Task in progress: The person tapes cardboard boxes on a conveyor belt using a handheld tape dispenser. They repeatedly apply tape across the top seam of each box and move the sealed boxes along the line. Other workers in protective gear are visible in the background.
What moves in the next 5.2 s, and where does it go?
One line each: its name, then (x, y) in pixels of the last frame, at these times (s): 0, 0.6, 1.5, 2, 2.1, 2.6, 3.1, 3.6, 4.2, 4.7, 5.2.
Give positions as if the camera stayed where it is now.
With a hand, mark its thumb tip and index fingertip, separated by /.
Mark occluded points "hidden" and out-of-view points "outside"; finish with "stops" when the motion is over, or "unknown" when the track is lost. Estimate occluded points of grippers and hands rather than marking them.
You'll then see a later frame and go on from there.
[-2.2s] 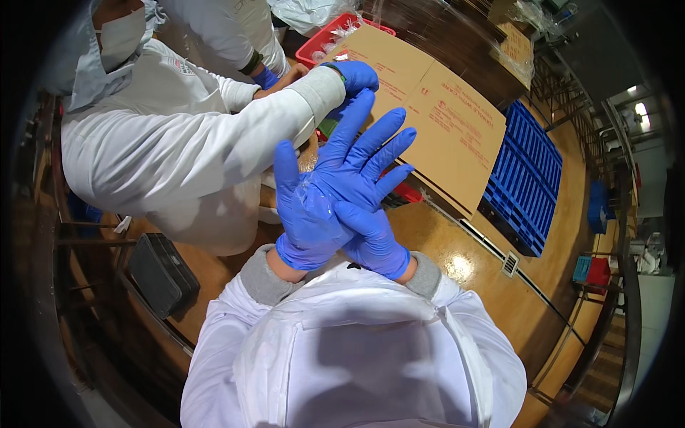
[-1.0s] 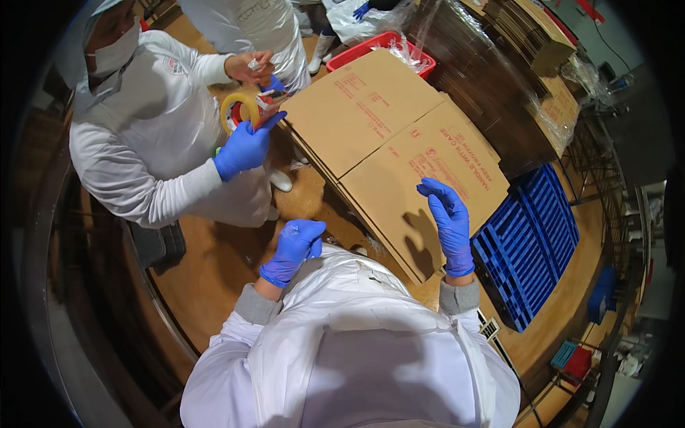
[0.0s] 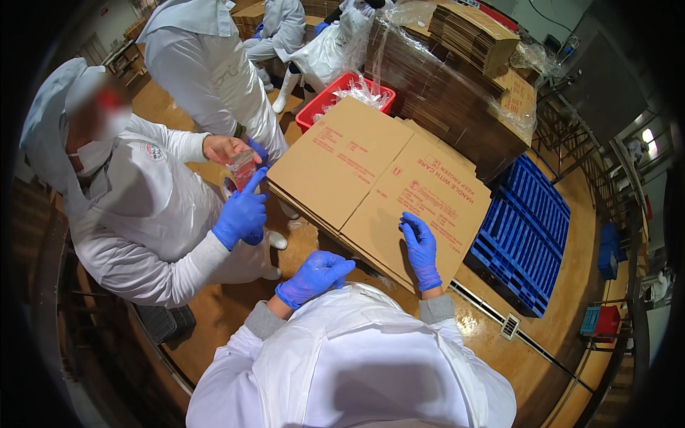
left hand: (353, 263)/(342, 284) (346, 261)/(347, 267) (376, 28)/outside (352, 4)/outside (355, 7)/outside (358, 13)/outside outside outside outside/(303, 19) (342, 114)/(350, 118) (333, 88)/(327, 39)
right hand: (403, 226)/(405, 214) (404, 228)/(405, 218) (401, 234)/(400, 227) stops

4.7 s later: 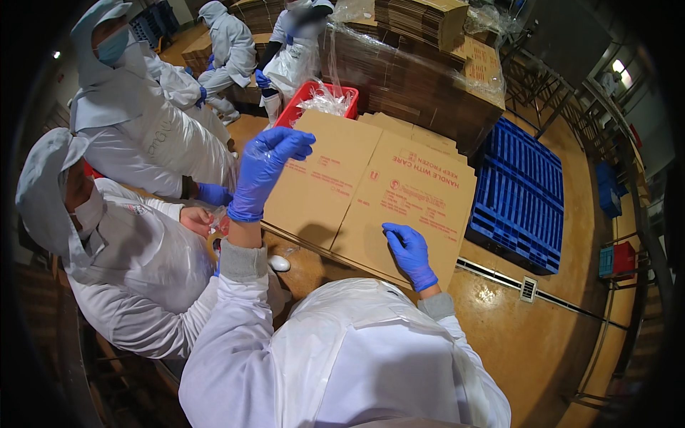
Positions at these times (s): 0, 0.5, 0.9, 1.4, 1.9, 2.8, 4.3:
left hand: (297, 138)/(308, 138) (275, 120)/(254, 74) (240, 41)/(206, 9) (213, 56)/(195, 36) (199, 39)/(183, 18) (361, 239)/(368, 227) (332, 264)/(335, 248)
right hand: (388, 234)/(386, 226) (387, 234)/(385, 227) (387, 234)/(385, 227) (387, 234)/(385, 227) (387, 232)/(385, 225) (385, 229)/(384, 222) (342, 252)/(338, 221)

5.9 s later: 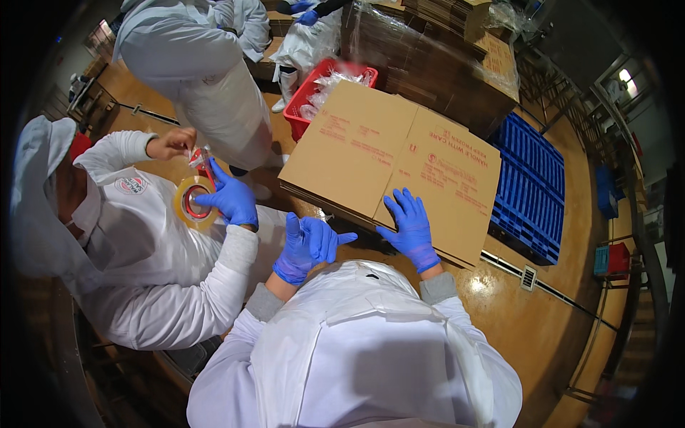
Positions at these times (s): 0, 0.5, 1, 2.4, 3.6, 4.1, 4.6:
red tape dispenser with clear tape roll: (197, 197) (197, 197) (197, 197) (197, 197) (197, 197) (215, 209) (271, 178)
left hand: (309, 218)/(302, 236) (351, 229)/(360, 229) (298, 194)/(306, 186) (321, 191)/(343, 208) (200, 250)/(200, 240) (212, 240)/(219, 235) (246, 196)/(253, 197)
right hand: (380, 229)/(388, 198) (379, 230)/(387, 199) (383, 241)/(381, 201) (380, 234)/(377, 194) (388, 218)/(380, 195) (387, 228)/(377, 206) (375, 243)/(361, 220)

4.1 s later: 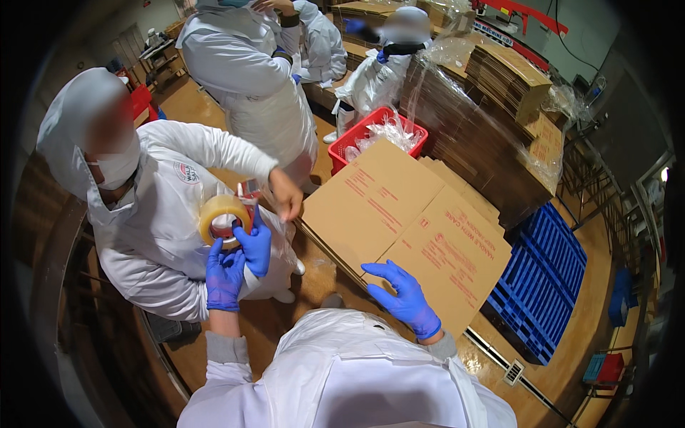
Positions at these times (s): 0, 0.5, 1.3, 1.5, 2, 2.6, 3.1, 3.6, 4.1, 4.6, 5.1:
red tape dispenser with clear tape roll: (227, 218) (274, 225) (414, 287) (409, 266) (354, 219) (373, 181) (380, 168) (362, 166) (278, 159) (304, 173) (380, 210)
flattened cardboard box with red print: (410, 227) (410, 227) (410, 227) (410, 227) (410, 227) (410, 227) (410, 227) (407, 221) (411, 223) (461, 237) (426, 263)
left hand: (218, 241)/(226, 240) (257, 217)/(265, 219) (380, 239)/(379, 222) (375, 215)/(361, 193) (341, 196)/(361, 207) (382, 180)/(392, 185) (394, 160)/(404, 162) (355, 192)/(366, 189) (283, 160)/(288, 149) (325, 164)/(330, 148) (373, 197)/(382, 186)
right hand: (368, 290)/(366, 267) (351, 300)/(345, 276) (429, 226)/(399, 220) (422, 225)/(395, 216) (403, 186)/(422, 174) (403, 208)/(419, 194) (402, 203)/(416, 188) (402, 203)/(416, 189) (380, 281)/(384, 250) (464, 310)/(457, 296) (379, 309)/(390, 280)

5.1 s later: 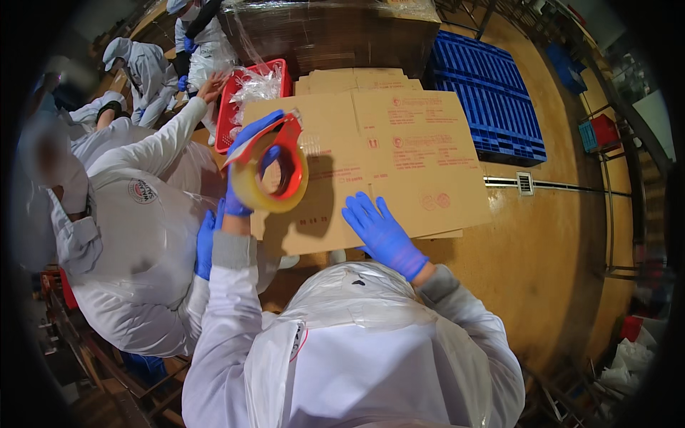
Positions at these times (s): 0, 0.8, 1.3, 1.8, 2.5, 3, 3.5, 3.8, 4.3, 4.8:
red tape dispenser with clear tape roll: (270, 169) (288, 174) (292, 188) (291, 210) (189, 253) (296, 155) (280, 182) (217, 189) (272, 163) (267, 182)
flattened cardboard box with red print: (364, 166) (353, 179) (359, 179) (359, 180) (427, 114) (362, 166) (357, 166) (362, 106) (328, 80) (328, 80)
flattened cardboard box with red print: hidden hidden hidden hidden (280, 186) (280, 186) (280, 186) (280, 186) (333, 166) (327, 162)
left hand: (266, 157)/(266, 139) (295, 150)/(306, 137) (299, 169)/(310, 154) (294, 206)/(306, 196) (198, 215)/(189, 197) (303, 136)/(311, 126) (294, 189)/(295, 175) (229, 174)/(240, 166) (276, 143)/(282, 130) (264, 186)/(266, 174)
right hand: (363, 237)/(347, 207) (346, 261)/(342, 216) (349, 263)/(347, 217) (350, 260)/(349, 219) (447, 198)/(449, 181) (351, 240)/(349, 201) (349, 242)/(349, 201) (345, 173)/(344, 120) (327, 243)/(315, 206) (325, 243)/(311, 205)

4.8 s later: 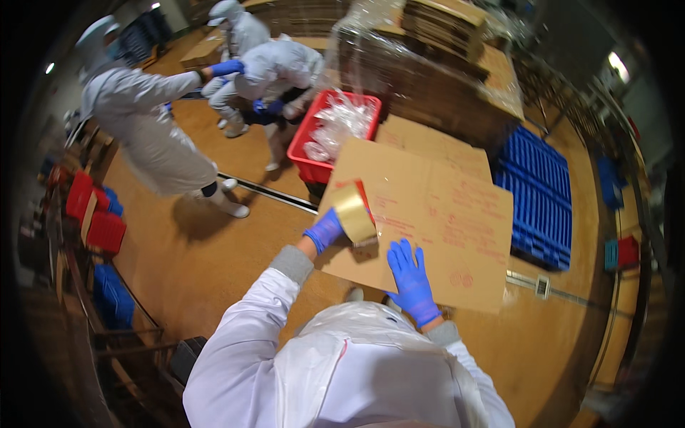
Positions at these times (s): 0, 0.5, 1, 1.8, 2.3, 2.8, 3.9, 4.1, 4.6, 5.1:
red tape dispenser with clear tape roll: (355, 212) (202, 236) (309, 260) (359, 242) (331, 203) (363, 227) stops
flattened cardboard box with red print: (423, 219) (528, 170) (430, 236) (429, 228) (450, 162) (429, 142) stops
left hand: (358, 216)/(362, 205) (219, 212)/(219, 193) (314, 235)/(324, 214) (365, 232)/(372, 234) (337, 209)/(332, 202) (280, 90)/(273, 71) (259, 59)/(248, 28) (251, 49)/(244, 28) (278, 93)/(268, 67) (383, 218)/(369, 192)
right hand: (384, 288)/(389, 251) (534, 257)/(535, 237) (394, 326)/(399, 290) (384, 294)/(394, 259) (429, 202)/(445, 163) (415, 258)/(434, 236) (419, 257)/(436, 236) (416, 255)/(432, 233) (416, 259)/(432, 237) (380, 281)/(407, 235)

